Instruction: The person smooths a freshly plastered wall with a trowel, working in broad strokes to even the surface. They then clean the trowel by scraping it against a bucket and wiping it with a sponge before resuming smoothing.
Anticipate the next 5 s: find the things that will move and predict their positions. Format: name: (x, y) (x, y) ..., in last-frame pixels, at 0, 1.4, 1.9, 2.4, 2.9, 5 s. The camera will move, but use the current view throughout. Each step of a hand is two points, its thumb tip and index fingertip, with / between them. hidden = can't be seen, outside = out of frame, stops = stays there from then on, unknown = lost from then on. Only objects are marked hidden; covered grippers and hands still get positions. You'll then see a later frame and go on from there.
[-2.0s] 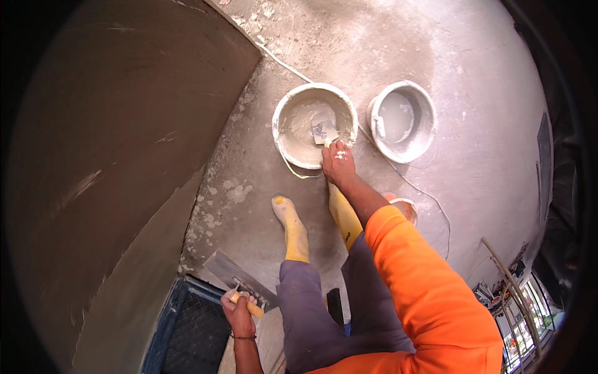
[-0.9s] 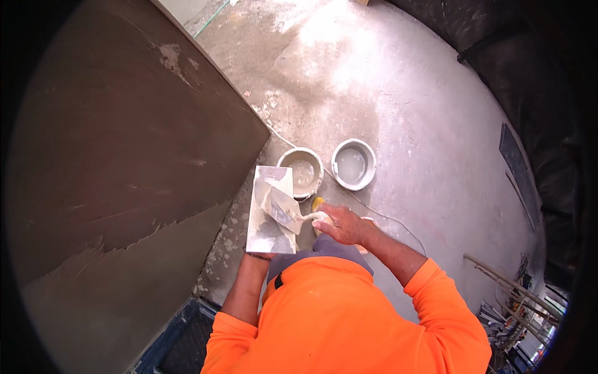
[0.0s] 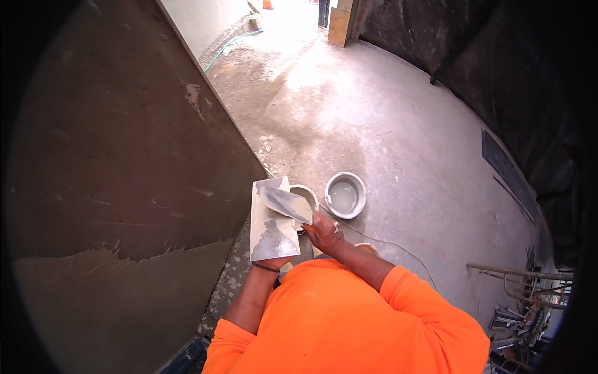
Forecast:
rectangular steel plastering trowel: (274, 221) (276, 232) stops
small wooden-handled bucket trowel: (293, 208) (288, 253) (292, 202) (294, 221) (304, 200) (302, 213)
left hand: (287, 234)/(290, 224) (269, 235)/(280, 233) (267, 232)/(279, 231) (266, 226)/(279, 227) (270, 227)/(282, 226) (272, 231)/(284, 228)
right hand: (306, 227)/(311, 219) (310, 256)/(312, 250) (308, 224)/(310, 217) (314, 236)/(314, 232) (321, 217)/(322, 214) (301, 232)/(305, 224)

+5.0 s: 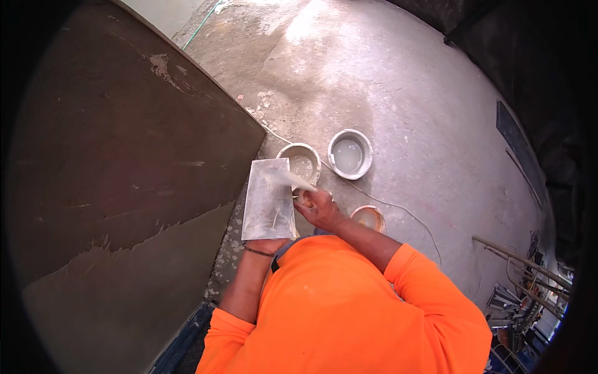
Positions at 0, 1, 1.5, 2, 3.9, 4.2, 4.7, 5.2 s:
rectangular steel plastering trowel: (269, 200) (258, 195) (256, 191) (261, 198) (262, 209) (270, 218) (269, 230) (286, 229)
small wooden-handled bucket trowel: (297, 183) (314, 190) (318, 198) (290, 177) (311, 187) (301, 185) (297, 179) (297, 179)
left hand: (266, 202)/(279, 199) (241, 198)/(260, 191) (243, 194)/(261, 184) (249, 198)/(263, 192) (250, 206)/(260, 208) (260, 214)/(270, 212) (263, 223)/(270, 227) (279, 226)/(286, 228)
right hand: (297, 205)/(301, 196) (327, 207)/(332, 200) (331, 214)/(334, 208) (310, 197)/(313, 191) (310, 210)/(318, 201) (295, 198)/(300, 197) (353, 232)/(357, 227) (356, 231)/(360, 228)

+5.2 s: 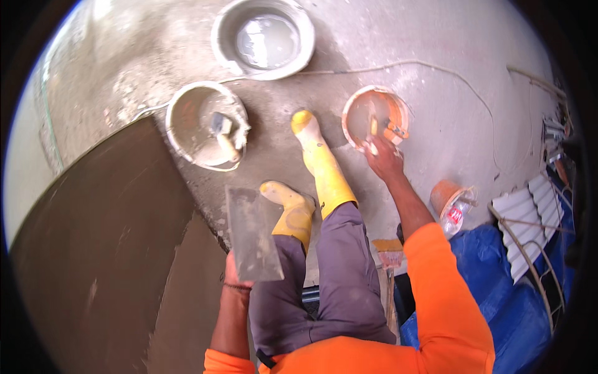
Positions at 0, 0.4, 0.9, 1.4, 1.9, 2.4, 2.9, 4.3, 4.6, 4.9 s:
rectangular steel plastering trowel: (253, 235) (262, 262) (272, 323) (261, 340) outside outside outside (248, 317) (239, 262) (198, 186)
wide paintbrush with pale wooden handle: (373, 129) (312, 302) (250, 371) outside outside outside outside (325, 242) (378, 146) (385, 137)
left hand: (241, 241)/(253, 233) (255, 269)/(265, 264) (266, 331)/(273, 326) (251, 350)/(257, 341) outside outside outside (236, 319)/(246, 319) (244, 268)/(241, 271) (205, 194)/(198, 202)
right hand: (367, 146)/(370, 138) (335, 315)/(333, 301) (279, 373)/(266, 370) outside unknown

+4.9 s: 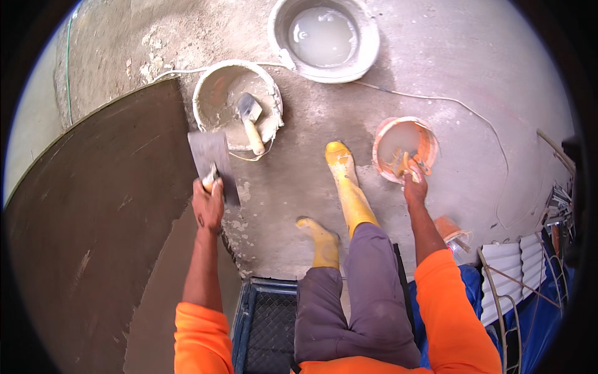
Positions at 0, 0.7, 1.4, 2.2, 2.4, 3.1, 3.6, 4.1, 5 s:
rectangular steel plastering trowel: (213, 170) (203, 120) (208, 122) stops
small wooden-handled bucket trowel: (250, 120) (250, 120) (251, 126) (280, 320) (278, 337) (280, 359) (283, 359) (283, 369) (257, 371)
wide paintbrush with pale wooden handle: (408, 166) (408, 163) (419, 171) (329, 287) (310, 322) outside outside outside (313, 373)
left hand: (219, 181)/(210, 186) (201, 128)/(186, 127) (254, 154)/(240, 156) (277, 339)/(263, 328) (277, 350)/(263, 341) (284, 366)/(269, 363) (289, 367)/(272, 363) (281, 373)/(270, 373) outside
right hand: (405, 171)/(408, 167) (408, 170)/(411, 163) (420, 177)/(424, 172) (358, 287)/(354, 276) (332, 326)/(335, 314) outside outside outside outside/(313, 366)

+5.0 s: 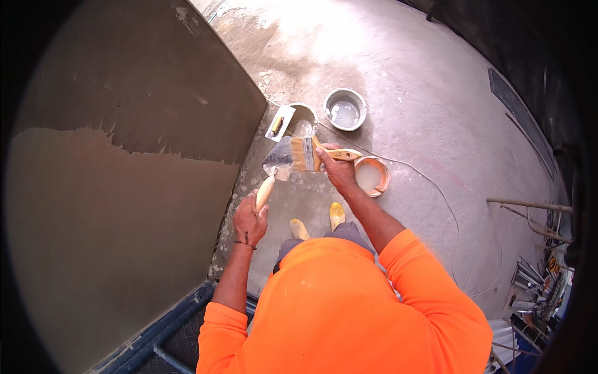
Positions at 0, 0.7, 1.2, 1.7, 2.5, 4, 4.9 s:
small wooden-handled bucket trowel: (275, 170) (284, 141) (280, 140) (281, 165) (271, 182) (264, 186) (268, 198)
wide paintbrush with pale wooden handle: (318, 154) (314, 146) (305, 161) (316, 147) (327, 167) (292, 181) (293, 166)
left hand: (265, 207)/(257, 190) (278, 183)/(266, 167) (280, 182)/(266, 168) (274, 204)/(262, 188) (262, 215)/(273, 213) (270, 213)/(268, 218) (269, 230)/(266, 233)
right hand: (316, 152)/(319, 151) (312, 147)/(316, 147) (305, 159)/(309, 157) (312, 151)/(317, 147) (322, 164)/(325, 160) (289, 193)/(291, 181) (292, 171)/(296, 163)

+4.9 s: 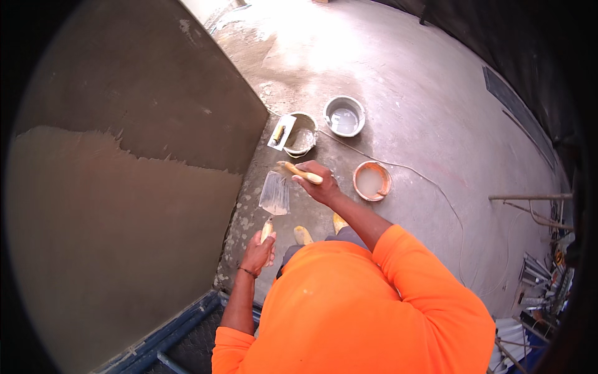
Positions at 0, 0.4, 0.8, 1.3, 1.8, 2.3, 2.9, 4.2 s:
small wooden-handled bucket trowel: (273, 205) (269, 195) (271, 195) (261, 183) (261, 178) (261, 183) (268, 193) (308, 214)
wide paintbrush with pale wooden handle: (296, 172) (297, 158) (297, 157) (294, 162) (283, 177) (290, 187) (291, 186) (372, 194)
left hand: (275, 235)/(272, 238) (274, 225)/(268, 228) (275, 223)/(269, 227) (269, 210)/(262, 213) (270, 205)/(265, 210) (268, 212)/(263, 216) (269, 221)/(266, 224) (308, 232)/(305, 234)
right hand: (296, 177)/(300, 169) (303, 150)/(302, 150) (304, 150)/(301, 152) (301, 156)/(300, 157) (283, 183)/(286, 173) (290, 199)/(290, 186) (291, 199)/(291, 185) (371, 191)/(375, 194)

